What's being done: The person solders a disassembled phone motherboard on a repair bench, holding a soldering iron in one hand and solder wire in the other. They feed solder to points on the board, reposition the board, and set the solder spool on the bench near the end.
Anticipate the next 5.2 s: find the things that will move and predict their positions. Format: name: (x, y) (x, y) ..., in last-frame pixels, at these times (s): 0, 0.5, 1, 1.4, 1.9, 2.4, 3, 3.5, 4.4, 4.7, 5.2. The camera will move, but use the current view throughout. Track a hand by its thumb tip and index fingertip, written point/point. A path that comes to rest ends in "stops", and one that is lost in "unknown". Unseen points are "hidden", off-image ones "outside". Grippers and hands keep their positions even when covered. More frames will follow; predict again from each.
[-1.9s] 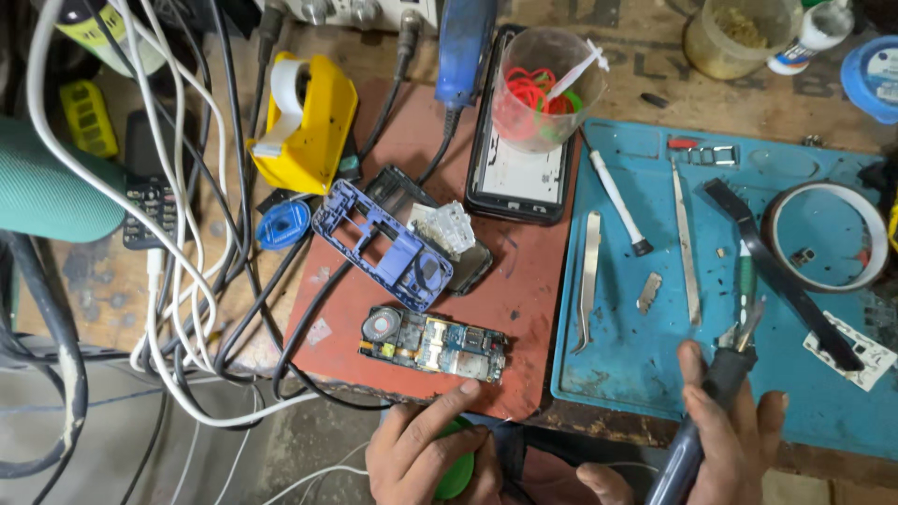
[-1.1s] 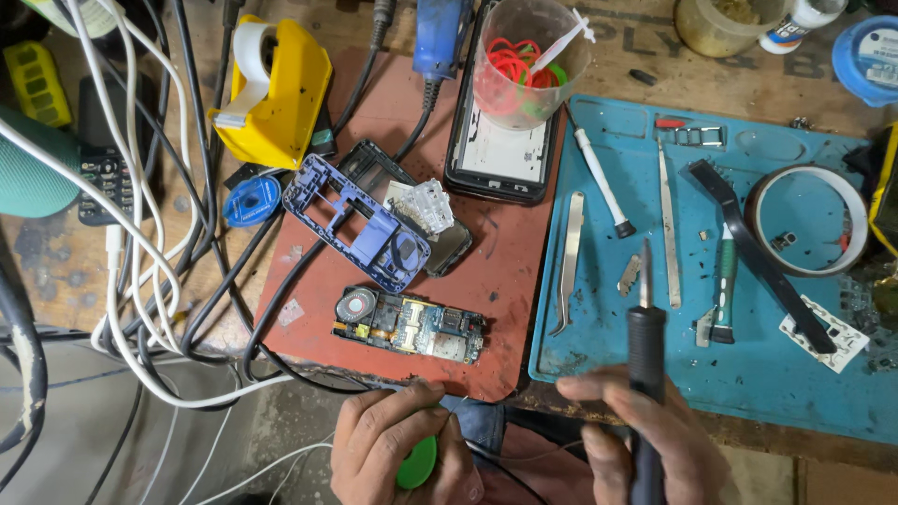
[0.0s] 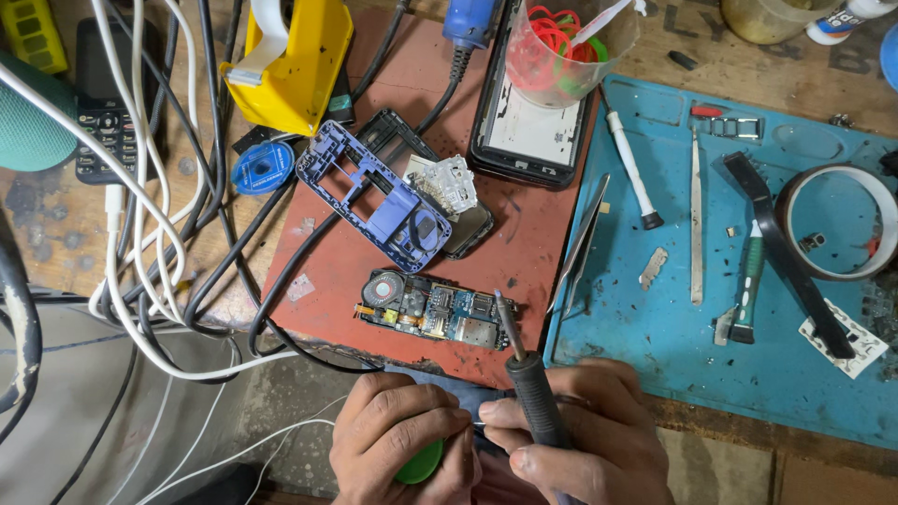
soldering iron: (542, 414) (573, 398) (622, 377) (574, 426) (557, 426) (555, 424) (555, 424) (555, 427) (572, 432) (591, 444) (697, 456)
green solder spool: (418, 457) (402, 459) (251, 254) (236, 242) stops
strand of solder wire: hidden hidden hidden hidden (462, 424) (461, 423) (462, 425) (464, 427) (478, 432) (489, 443) (531, 438)
left hand: (470, 422)/(456, 409) (458, 421)/(438, 411) (298, 231)/(285, 212) (303, 268)/(270, 260) (434, 381)/(418, 342) (428, 384)/(417, 343) (419, 381)/(416, 343) (437, 372)/(416, 343) (453, 395)/(436, 385) (499, 456)/(477, 448) (476, 432)/(453, 417)
right hand: (482, 428)/(521, 442) (503, 427)/(552, 424) (588, 441)/(646, 353) (549, 413)/(579, 380) (526, 409)/(545, 376) (524, 403)/(546, 376) (521, 405)/(546, 375) (523, 407)/(545, 376) (549, 418)/(572, 376) (507, 457)/(542, 445) (587, 426)/(641, 430)

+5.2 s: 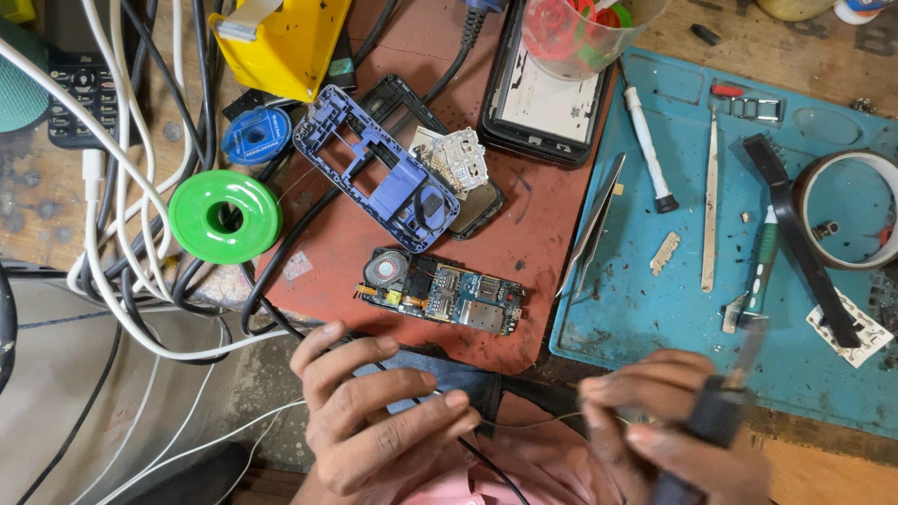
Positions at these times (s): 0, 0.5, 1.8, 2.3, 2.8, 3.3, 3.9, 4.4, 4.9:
soldering iron: (702, 442) (817, 448) (812, 455) (818, 444) (626, 429) (567, 409) (559, 410) stops
phone motherboard: (441, 292) (441, 292) (476, 306) (480, 280) (495, 270) stops
strand of solder wire: (533, 422) (553, 419) (566, 427) (563, 431) (501, 434) (462, 416) stops
left hand: (477, 416)/(455, 401) (437, 350)/(403, 339) (465, 389)/(482, 358) (462, 333)/(498, 289) (431, 326)/(420, 311) (433, 330)/(419, 316) (430, 335)/(425, 321) (435, 340)/(429, 324) (437, 338)/(427, 332)
right hand: (589, 411)/(646, 415) (805, 366)/(841, 353) (796, 354)/(844, 356) (791, 365)/(843, 362) (582, 414)/(616, 359) (514, 385)/(532, 350) (504, 383)/(527, 352) stops

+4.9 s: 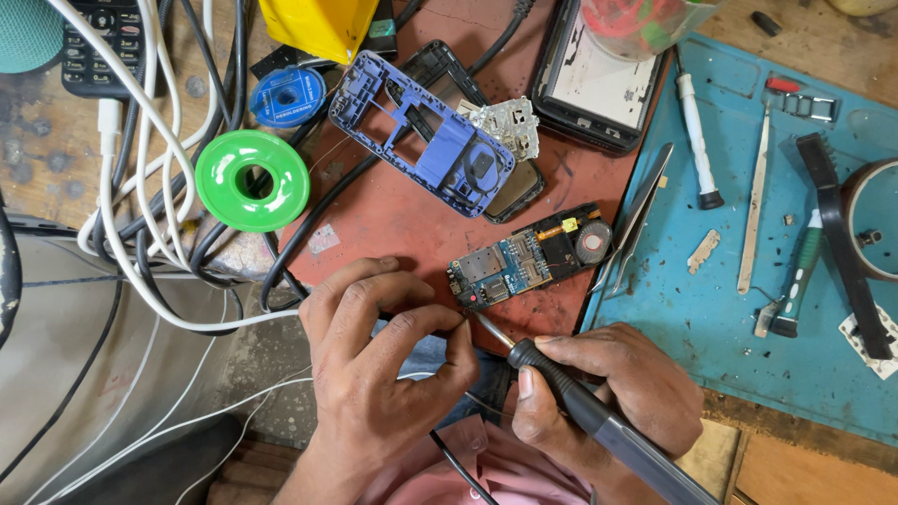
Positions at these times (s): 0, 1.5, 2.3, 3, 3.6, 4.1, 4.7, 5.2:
left hand: (456, 323)/(450, 316) (458, 324)/(454, 310) (457, 323)/(454, 309) (456, 323)/(452, 313) (442, 350)/(445, 344) stops
right hand: (522, 374)/(551, 342) (530, 364)/(556, 339) (525, 364)/(553, 340) (522, 370)/(549, 341) (526, 365)/(554, 344) (525, 358)/(556, 341) stops

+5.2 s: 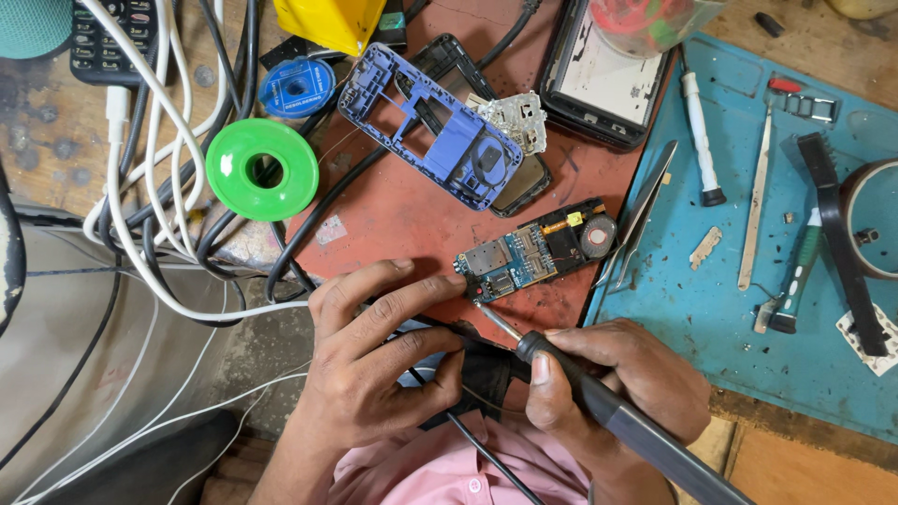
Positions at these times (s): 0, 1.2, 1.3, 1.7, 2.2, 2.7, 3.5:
soldering iron: (588, 393) (586, 392) (585, 391) (598, 420) (766, 468) (720, 450) (731, 473)
strand of solder wire: (488, 403) (486, 401) (485, 399) (498, 406) (644, 421) stops
left hand: (446, 345)/(450, 342) (447, 348)/(450, 342) (447, 348)/(449, 342) (452, 362)/(451, 352) (702, 318)/(694, 309) (683, 274)/(716, 227) (751, 281)/(756, 221)
right hand: (534, 351)/(561, 331) (536, 352)/(563, 334) (532, 350)/(562, 334) (575, 420)/(617, 394) (803, 443)/(729, 428) (698, 435)/(763, 458) (750, 476)/(745, 451)

